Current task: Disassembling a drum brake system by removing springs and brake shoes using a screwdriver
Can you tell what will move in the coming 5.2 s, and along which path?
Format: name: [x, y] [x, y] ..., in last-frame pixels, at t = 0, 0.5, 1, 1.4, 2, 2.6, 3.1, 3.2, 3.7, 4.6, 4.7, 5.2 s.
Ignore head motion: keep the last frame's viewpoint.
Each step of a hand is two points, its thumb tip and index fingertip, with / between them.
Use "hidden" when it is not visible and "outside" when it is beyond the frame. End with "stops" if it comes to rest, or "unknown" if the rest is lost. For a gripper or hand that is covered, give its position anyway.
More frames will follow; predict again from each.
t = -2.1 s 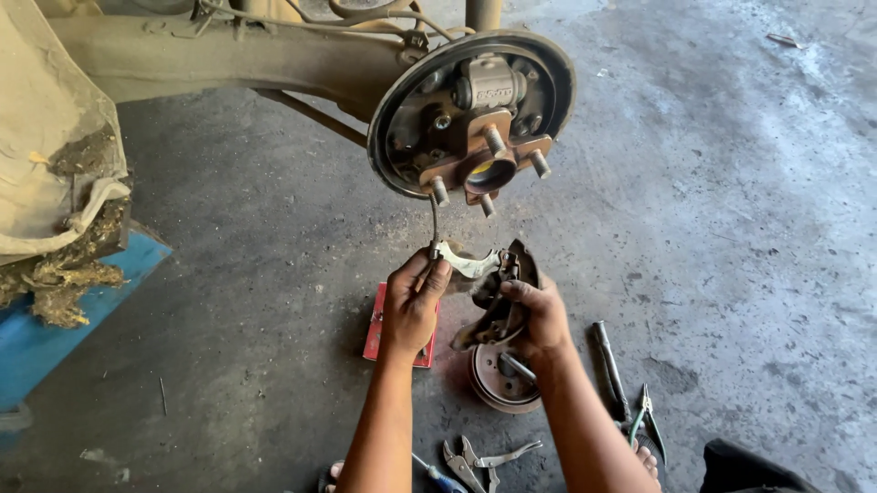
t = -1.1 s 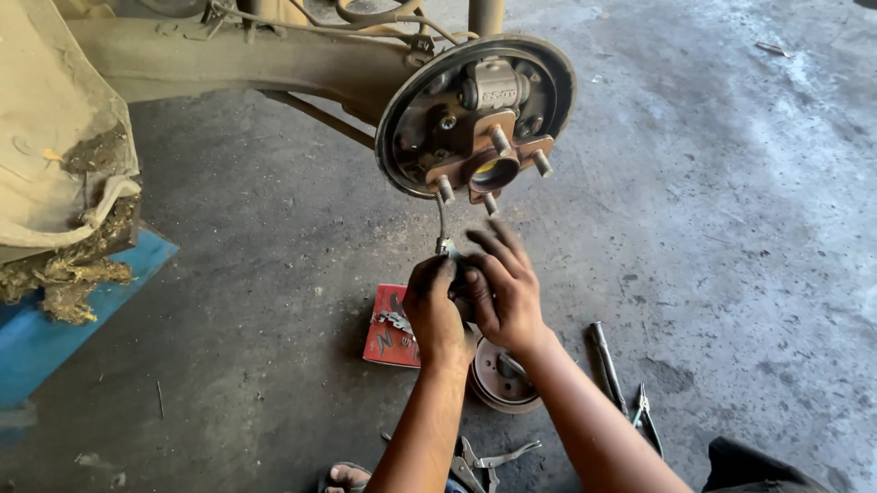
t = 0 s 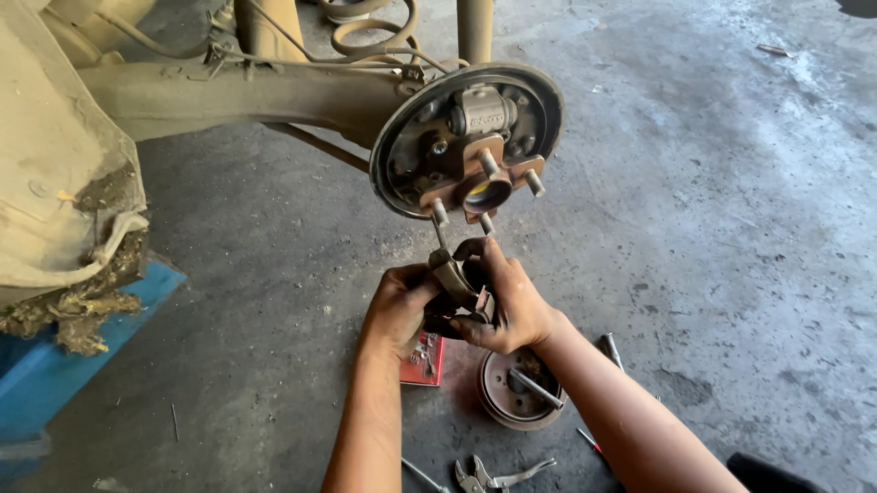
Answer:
brake shoe with silver lever: [454, 278] [473, 268] [470, 266] [477, 284] [453, 304] [438, 298] [464, 284] [463, 278] [464, 308] [487, 347] [479, 350] [446, 349]
curved dark brake shoe: [449, 323] [482, 292] [468, 297] [472, 313] [471, 328] [461, 318] [447, 314] [448, 306] [451, 344] [530, 339] [533, 346] [528, 346]
left hand: [457, 264]/[457, 275] [457, 260]/[460, 272] [453, 257]/[459, 278] [456, 260]/[462, 274] [450, 254]/[449, 276] [442, 263]/[440, 282] [449, 269]/[444, 282] [449, 269]/[445, 284] [443, 281]/[441, 286] [466, 296]/[466, 289] [466, 295]/[467, 290] [442, 298]/[451, 295]
right hand: [457, 318]/[456, 248] [465, 282]/[478, 263] [463, 288]/[471, 266] [466, 301]/[473, 281] [462, 322]/[466, 301] [456, 311]/[464, 292] [460, 308]/[454, 277] [461, 304]/[456, 268] [445, 366]/[439, 338] [520, 332]/[512, 316] [521, 331]/[512, 316] [509, 306]/[513, 318]

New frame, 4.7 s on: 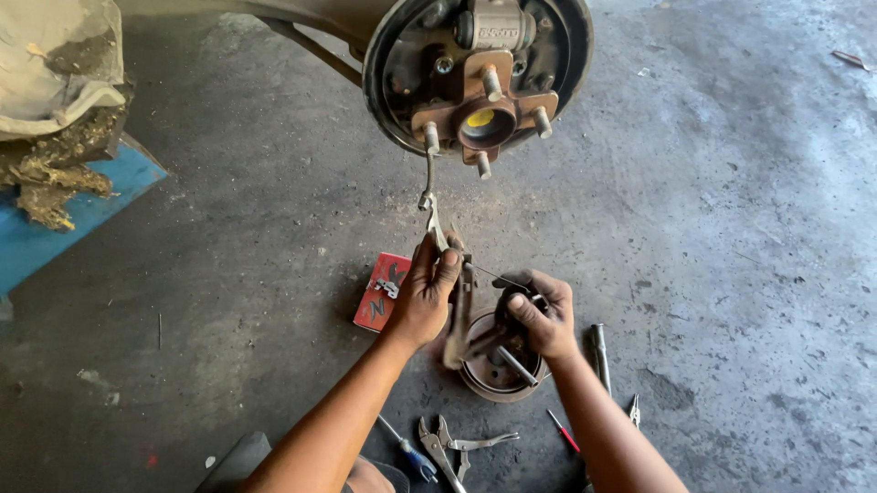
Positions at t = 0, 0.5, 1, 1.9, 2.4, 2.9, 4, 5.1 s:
brake shoe with silver lever: [459, 308] [425, 301] [420, 306] [429, 292] [458, 249] [457, 224] [455, 202] [492, 253]
curved dark brake shoe: [513, 307] [512, 314] [461, 269] [421, 274] [393, 278] stops
left hand: [456, 248]/[459, 246] [430, 246]/[441, 247] [428, 253]/[440, 243] [437, 246]/[452, 241] [424, 224]/[439, 229] [441, 191]/[444, 217] [440, 208]/[453, 220] [397, 210]/[408, 230]
right hand: [507, 297]/[501, 282] [503, 275]/[505, 288] [455, 266]/[460, 269] [441, 249]/[433, 244] [438, 251]/[437, 219] [467, 232]/[461, 220] [459, 201]/[437, 183] [504, 242]/[490, 209]

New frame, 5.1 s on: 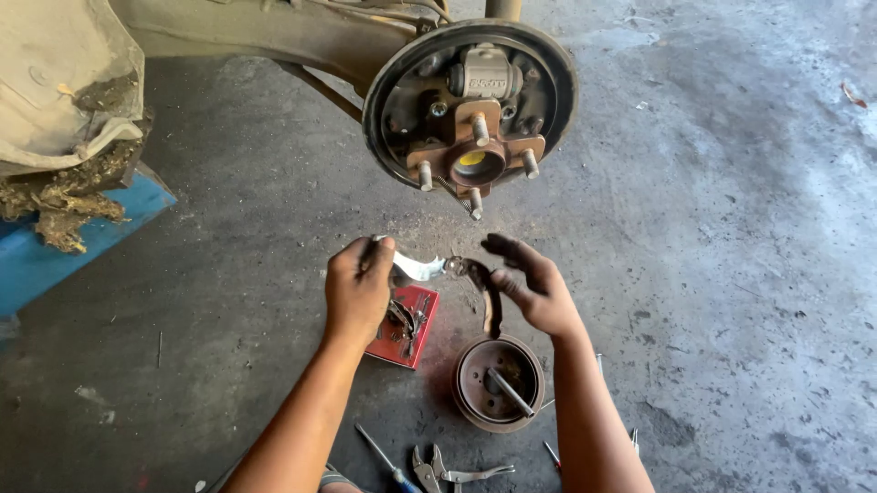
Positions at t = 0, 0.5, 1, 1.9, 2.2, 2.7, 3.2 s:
brake shoe with silver lever: [482, 285] [486, 267] [479, 276] [496, 273] [495, 286] [503, 287] [500, 325]
left hand: [392, 241]/[401, 260] [449, 289]/[444, 284] [449, 255]/[445, 266] [482, 199]/[484, 198] [503, 188]/[507, 191] [460, 271]/[460, 261] [466, 373]/[445, 364]
right hand: [494, 275]/[482, 242] [500, 253]/[482, 245] [493, 259]/[479, 256] [514, 257]/[500, 256] [520, 267]/[515, 267] [513, 261]/[506, 266] [503, 311]/[498, 310]

